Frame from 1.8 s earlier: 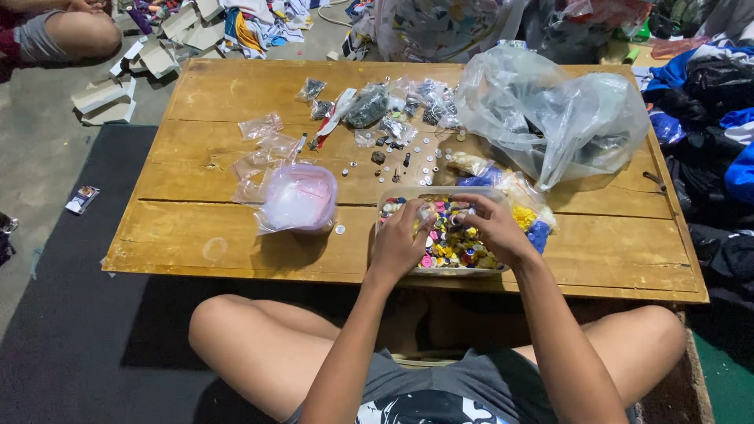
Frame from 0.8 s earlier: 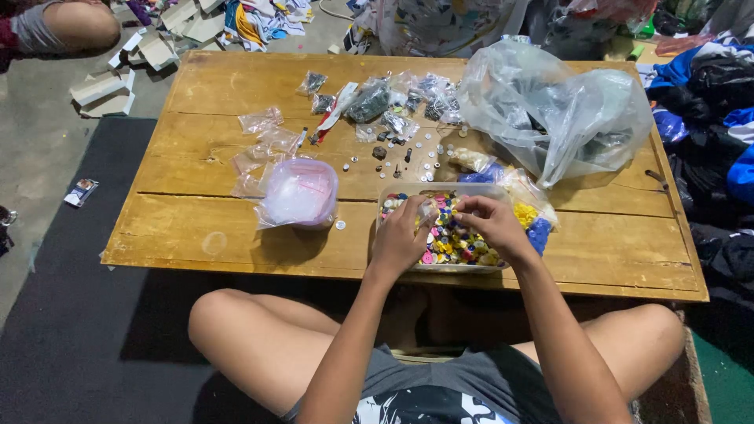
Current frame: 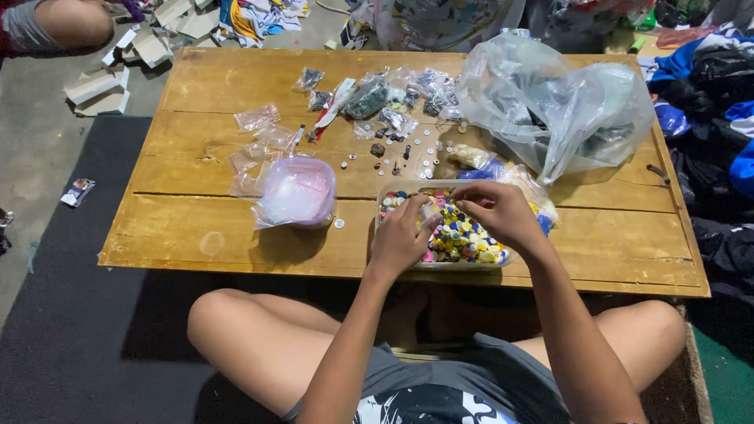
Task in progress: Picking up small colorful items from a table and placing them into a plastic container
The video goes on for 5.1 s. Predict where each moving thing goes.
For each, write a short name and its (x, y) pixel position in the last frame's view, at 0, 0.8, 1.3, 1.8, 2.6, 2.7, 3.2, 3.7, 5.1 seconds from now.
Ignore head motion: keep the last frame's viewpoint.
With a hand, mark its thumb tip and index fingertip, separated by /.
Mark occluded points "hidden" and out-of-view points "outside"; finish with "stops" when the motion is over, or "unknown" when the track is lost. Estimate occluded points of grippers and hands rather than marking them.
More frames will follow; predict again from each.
left hand: (437, 223)/(428, 205) (427, 220)/(428, 204) (425, 220)/(427, 203) (421, 221)/(427, 202) (430, 216)/(428, 201) stops
right hand: (459, 205)/(452, 191) (445, 246)/(471, 229) (446, 238)/(451, 218) (458, 219)/(449, 199) (469, 211)/(459, 201) (468, 213)/(459, 205) (454, 224)/(455, 212) (458, 213)/(455, 200) (469, 222)/(451, 204)

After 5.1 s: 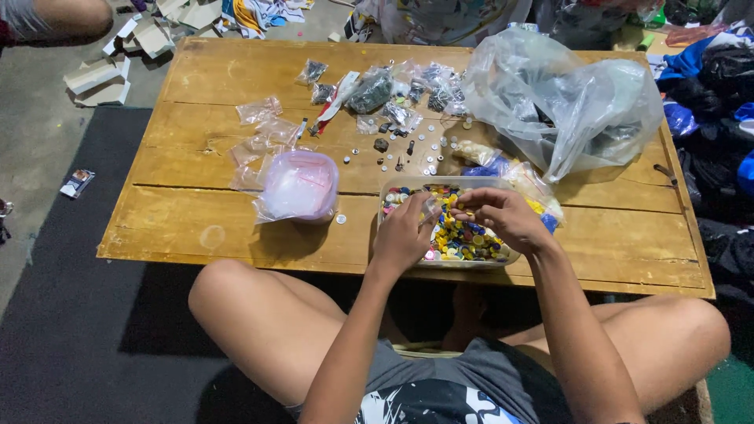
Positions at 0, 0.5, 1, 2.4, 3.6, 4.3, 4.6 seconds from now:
left hand: (438, 213)/(432, 199) (432, 231)/(435, 204) (435, 226)/(427, 206) (448, 213)/(424, 187) stops
right hand: (474, 218)/(456, 200) (454, 207)/(443, 193) (472, 198)/(454, 187) (462, 219)/(456, 199) (473, 216)/(460, 201) (463, 214)/(454, 199) (471, 215)/(456, 196)

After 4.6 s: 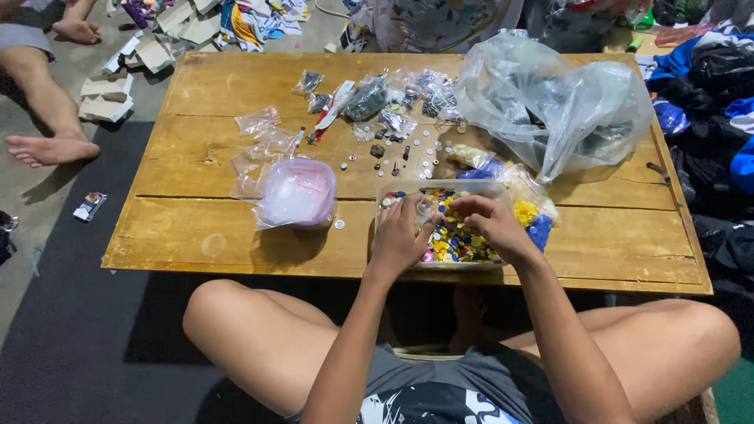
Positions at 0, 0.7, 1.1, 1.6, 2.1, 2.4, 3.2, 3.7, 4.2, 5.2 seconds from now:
left hand: (440, 217)/(425, 199) (439, 215)/(425, 199) (439, 216)/(424, 200) (439, 216)/(424, 201) (439, 216)/(424, 201) (439, 215)/(423, 200) (437, 236)/(434, 206) (434, 230)/(434, 210) (436, 228)/(433, 211) (428, 234)/(431, 212)
right hand: (466, 218)/(451, 199) (458, 217)/(455, 201) (457, 216)/(453, 200) (458, 218)/(448, 206) (454, 237)/(451, 230) (455, 236)/(448, 232) (451, 210)/(441, 197) (466, 227)/(458, 220) (456, 232)/(447, 221) (443, 210)/(437, 195)

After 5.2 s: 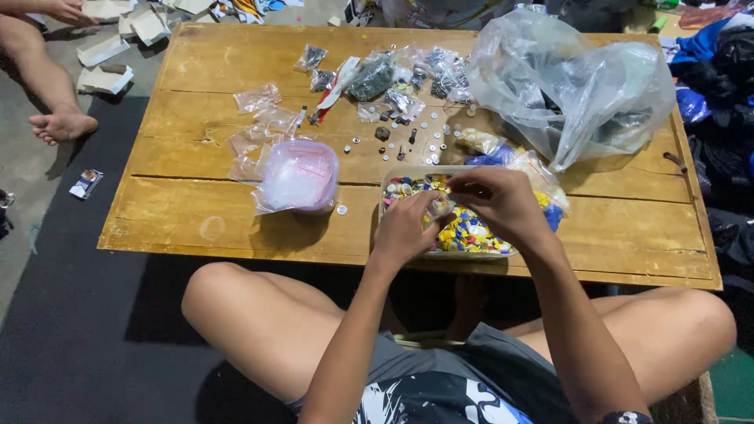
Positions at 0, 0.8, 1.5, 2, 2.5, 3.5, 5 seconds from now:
small clear plastic bag: (438, 208) (425, 199) (425, 196) (423, 193) (414, 193) (431, 205) (426, 196)
left hand: (434, 223)/(438, 200) (438, 198)/(429, 190) (438, 197)/(429, 188) (435, 194)/(425, 185) (428, 192)/(417, 182) (433, 215)/(436, 190) (435, 197)/(429, 183)
right hand: (452, 200)/(447, 184) (457, 231)/(447, 219) (463, 207)/(455, 204) (444, 215)/(441, 207) (423, 222)/(416, 214) (441, 196)/(435, 186) (456, 194)/(449, 187)

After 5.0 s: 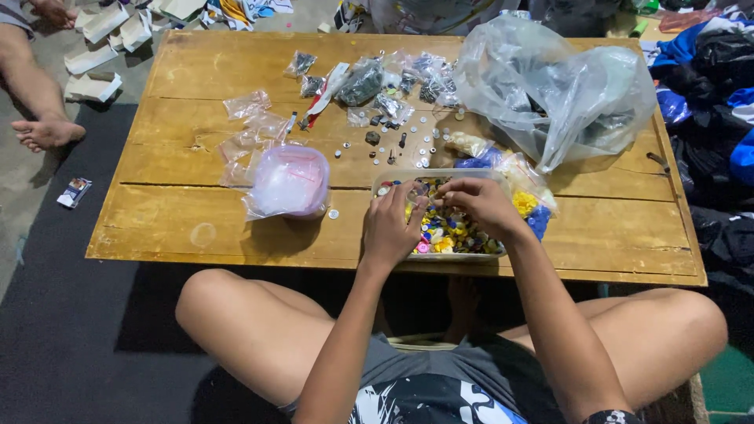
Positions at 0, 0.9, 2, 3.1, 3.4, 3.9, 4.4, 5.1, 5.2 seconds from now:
right hand: (446, 196)/(438, 188) (443, 191)/(443, 176) (444, 196)/(439, 186) (462, 171)/(453, 153) (454, 185)/(442, 174) (423, 223)/(424, 214) (445, 201)/(437, 196) (439, 211)/(438, 200) (438, 212)/(437, 201)

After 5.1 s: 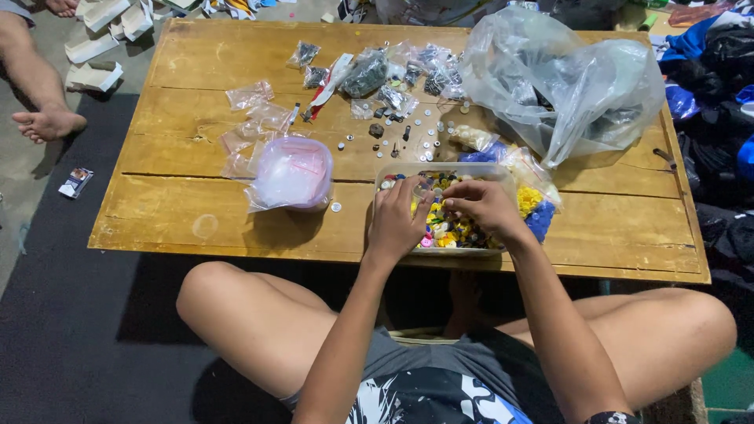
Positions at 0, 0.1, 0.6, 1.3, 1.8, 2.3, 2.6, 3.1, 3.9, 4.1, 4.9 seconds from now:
small clear plastic bag: (421, 191) (420, 191) (425, 196) (430, 203) (430, 201) (429, 202) (430, 199) (417, 188) stops
left hand: (433, 194)/(424, 179) (433, 194)/(425, 180) (435, 204)/(428, 188) (430, 217)/(435, 192) (434, 212)/(434, 190) (432, 213)/(433, 189) (431, 211)/(433, 187) (429, 191)/(420, 177) stops
right hand: (444, 205)/(443, 194) (442, 206)/(441, 195) (454, 186)/(450, 173) (441, 192)/(437, 184) (449, 185)/(439, 175) (450, 191)/(439, 175) (450, 185)/(440, 170) (430, 224)/(425, 204) (445, 201)/(445, 188) stops

